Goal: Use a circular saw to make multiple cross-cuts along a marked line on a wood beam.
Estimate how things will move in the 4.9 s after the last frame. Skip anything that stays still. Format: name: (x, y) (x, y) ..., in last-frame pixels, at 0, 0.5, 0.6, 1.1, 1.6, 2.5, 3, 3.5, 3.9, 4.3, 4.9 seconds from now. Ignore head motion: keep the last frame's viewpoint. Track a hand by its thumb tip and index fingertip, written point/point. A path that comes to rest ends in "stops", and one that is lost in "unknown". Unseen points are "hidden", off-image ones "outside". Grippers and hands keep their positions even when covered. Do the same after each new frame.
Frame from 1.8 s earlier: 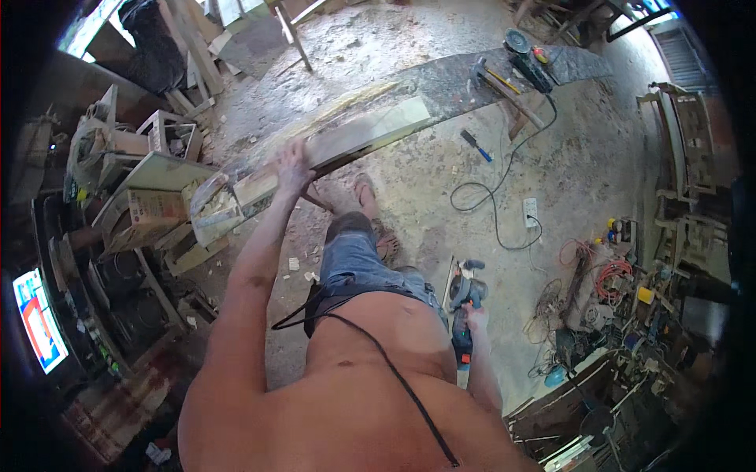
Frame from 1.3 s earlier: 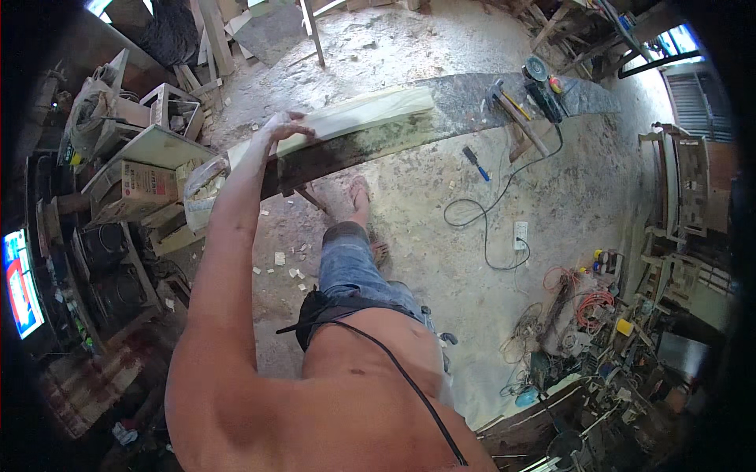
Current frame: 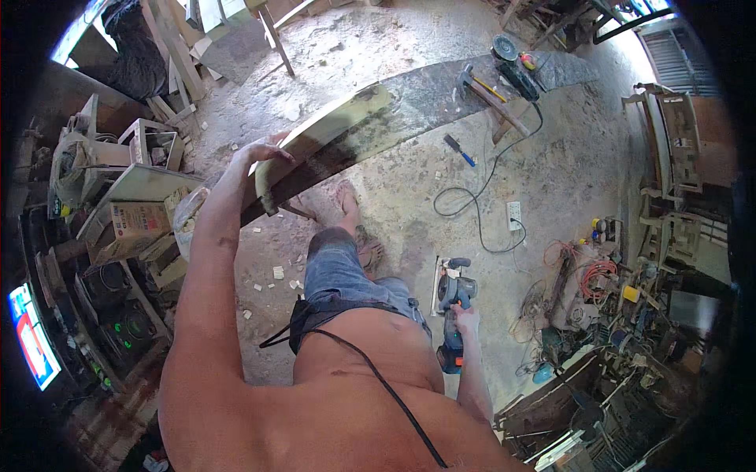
long pale wood beam: (319, 133) (297, 151) (296, 152) (292, 159) stops
blue cordless circular saw: (455, 306) (436, 236) (426, 209) (404, 161) (404, 153) (394, 112) (399, 179) (393, 164) (396, 175) (392, 159) (384, 139)
left hand: (290, 162)/(297, 133) (291, 168)/(285, 139) (306, 161)/(298, 128) (326, 160)/(309, 132) (327, 160)/(311, 133) stops
right hand: (452, 305)/(455, 313) (435, 245)/(442, 246) (425, 216)/(434, 221) (392, 163)/(409, 176) (394, 149)/(412, 168) (393, 109)/(403, 126) (394, 177)/(411, 193) (387, 162)/(404, 179) (390, 175)/(408, 191) (386, 156)/(407, 173) (376, 135)/(398, 152)

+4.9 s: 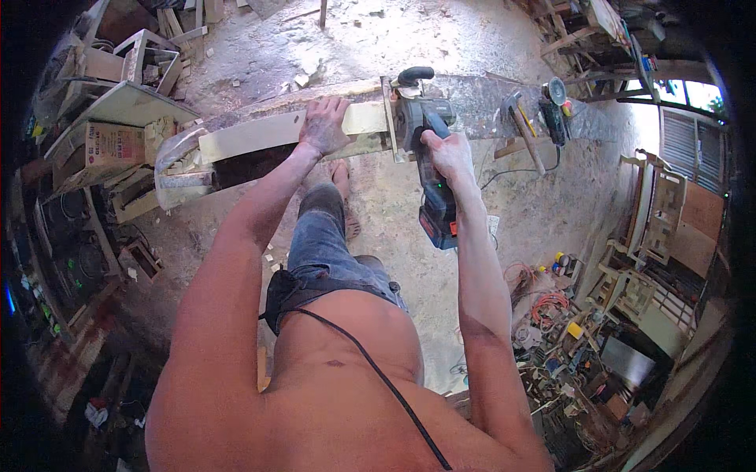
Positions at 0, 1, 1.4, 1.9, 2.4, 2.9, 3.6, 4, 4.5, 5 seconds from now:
long pale wood beam: (312, 124) (316, 106) (316, 104) (317, 122) (317, 122) (313, 124) (312, 126) (313, 126) (319, 106) (317, 112)
blue cordless circular saw: (428, 139) (504, 175) (465, 229) (440, 187) (433, 174) (433, 160) (433, 142) (433, 121) (497, 188) (462, 214)
left hand: (354, 136)/(347, 106) (348, 114)/(344, 91) (345, 110)/(341, 89) (345, 135)/(343, 102) (352, 135)/(345, 103) (353, 137)/(348, 104) (351, 140)/(348, 105) (352, 139)/(346, 106) (344, 113)/(344, 90) (344, 121)/(338, 92)
right hand: (423, 133)/(435, 156) (505, 185)/(508, 201) (467, 230)/(466, 246) (437, 185)/(441, 206) (431, 174)/(435, 191) (431, 157)/(435, 179) (432, 140)/(441, 160) (435, 116)/(442, 136) (492, 199)/(490, 214) (462, 219)/(460, 236)

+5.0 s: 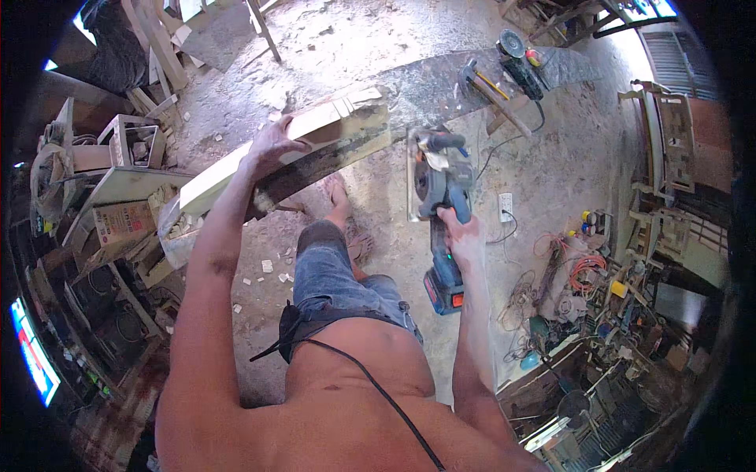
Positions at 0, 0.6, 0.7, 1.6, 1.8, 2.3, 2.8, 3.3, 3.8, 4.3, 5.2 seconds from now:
long pale wood beam: (280, 147) (282, 160) (282, 161) (283, 164) (284, 163) (297, 178) (296, 176) (286, 170) (308, 141) (308, 134) (300, 138)
blue cordless circular saw: (441, 205) (413, 168) (413, 168) (401, 137) (396, 125) (482, 128) (508, 252) (479, 227) (485, 220) (480, 236) hidden
left hand: (306, 149)/(296, 123) (305, 162)/(298, 134) (305, 163)/(298, 134) (315, 167)/(302, 136) (314, 166)/(303, 137) (319, 195)/(312, 159) (314, 195)/(308, 158) (270, 192)/(256, 160) (291, 170)/(284, 143) (294, 162)/(290, 138) (256, 200)/(240, 158)
right hand: (441, 210)/(445, 228) (412, 169)/(421, 180) (412, 168)/(420, 180) (398, 136)/(411, 153) (393, 121)/(407, 139) (490, 149)/(500, 165) (511, 247)/(512, 256) (485, 258)/(484, 264) (483, 231)/(486, 237) (477, 240)/(479, 246) (443, 306)/(443, 311)

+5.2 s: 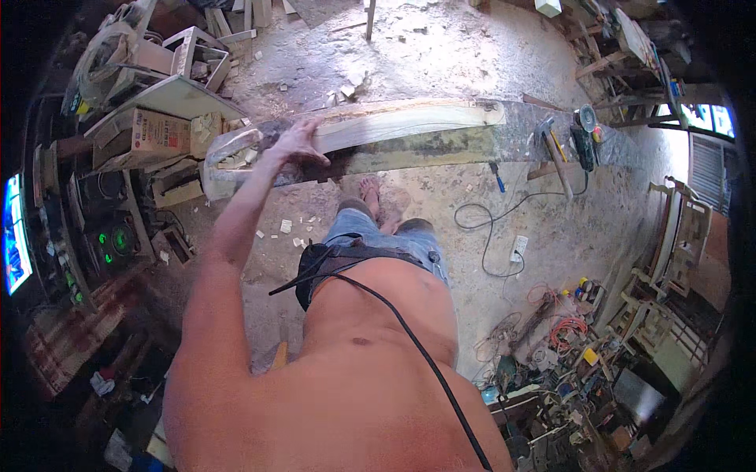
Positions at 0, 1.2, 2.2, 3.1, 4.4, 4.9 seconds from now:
long pale wood beam: (385, 124) (402, 135) (374, 135) (407, 127) (368, 133) (367, 134)
blue cordless circular saw: hidden (435, 270) hidden (459, 294) (466, 196) (466, 189)
left hand: (323, 163)/(319, 117) (371, 164)/(365, 115) (349, 146)/(365, 136) (367, 134)/(372, 109) (394, 149)/(386, 119) (393, 150)/(386, 121)
right hand: (446, 317)/(444, 321) (429, 289)/(437, 289) (421, 341)/(419, 344) (459, 298)/(456, 305) (460, 192)/(466, 211) (461, 184)/(467, 204)

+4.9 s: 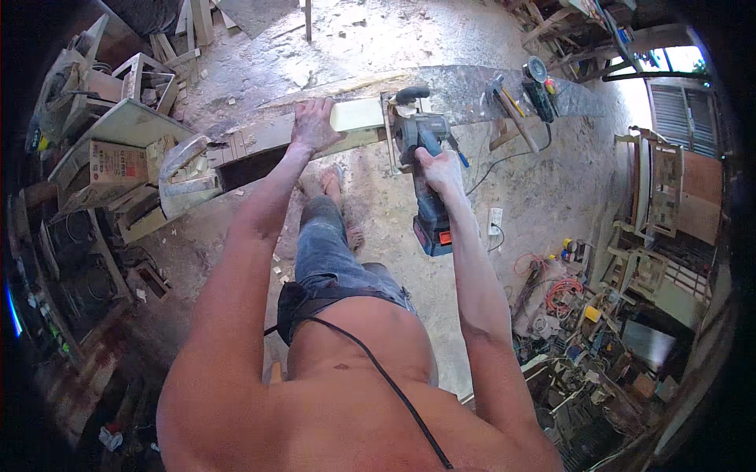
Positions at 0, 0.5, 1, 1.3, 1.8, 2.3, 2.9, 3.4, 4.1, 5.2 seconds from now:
blue cordless circular saw: (424, 155) (422, 137) (417, 114) (452, 101) (443, 151) (434, 162) (430, 136) (427, 117) (465, 173) (414, 159)
left hand: (343, 133)/(332, 105) (344, 134)/(335, 107) (343, 137)/(334, 109) (342, 126)/(327, 103) (341, 129)/(328, 98) (343, 134)/(333, 105) (342, 134)/(334, 107) (340, 136)/(333, 108) (338, 119)/(328, 95) (345, 133)/(334, 107)
right hand: (418, 150)/(428, 171) (417, 130)/(429, 152) (415, 106)/(426, 127) (457, 93)/(460, 115) (443, 144)/(448, 165) (429, 155)/(439, 177) (427, 133)/(438, 152) (423, 108)/(436, 126) (465, 169)/(470, 189) (408, 156)/(418, 176)

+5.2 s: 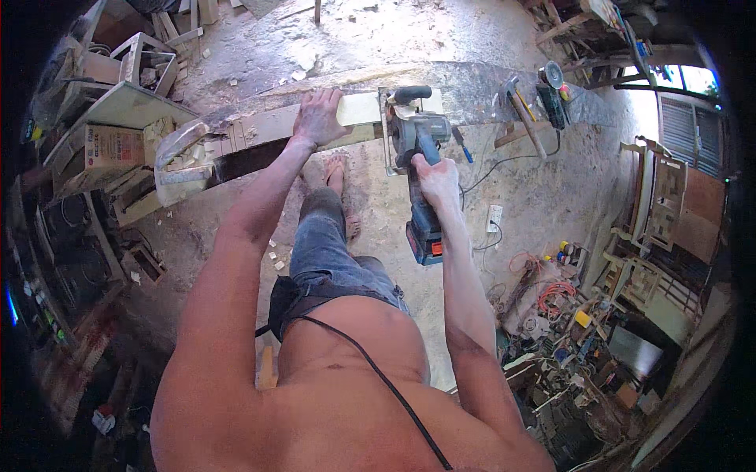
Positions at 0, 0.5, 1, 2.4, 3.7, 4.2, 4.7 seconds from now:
long pale wood beam: (314, 117) (317, 116) (318, 119) (324, 115) (317, 124) (322, 106) (325, 99)
blue cordless circular saw: (421, 159) (421, 138) (419, 119) (412, 167) (409, 116) (520, 161) (444, 292)
left hand: (350, 126)/(340, 97) (350, 126)/(341, 99) (349, 125)/(341, 100) (341, 129)/(324, 101) (342, 133)/(330, 103) (339, 111)/(332, 95) (336, 107)/(334, 89)
right hand: (415, 156)/(423, 177) (415, 135)/(425, 156) (416, 113)/(427, 136) (409, 166)/(418, 185) (406, 106)/(418, 126) (515, 178)/(515, 190) (441, 288)/(441, 296)

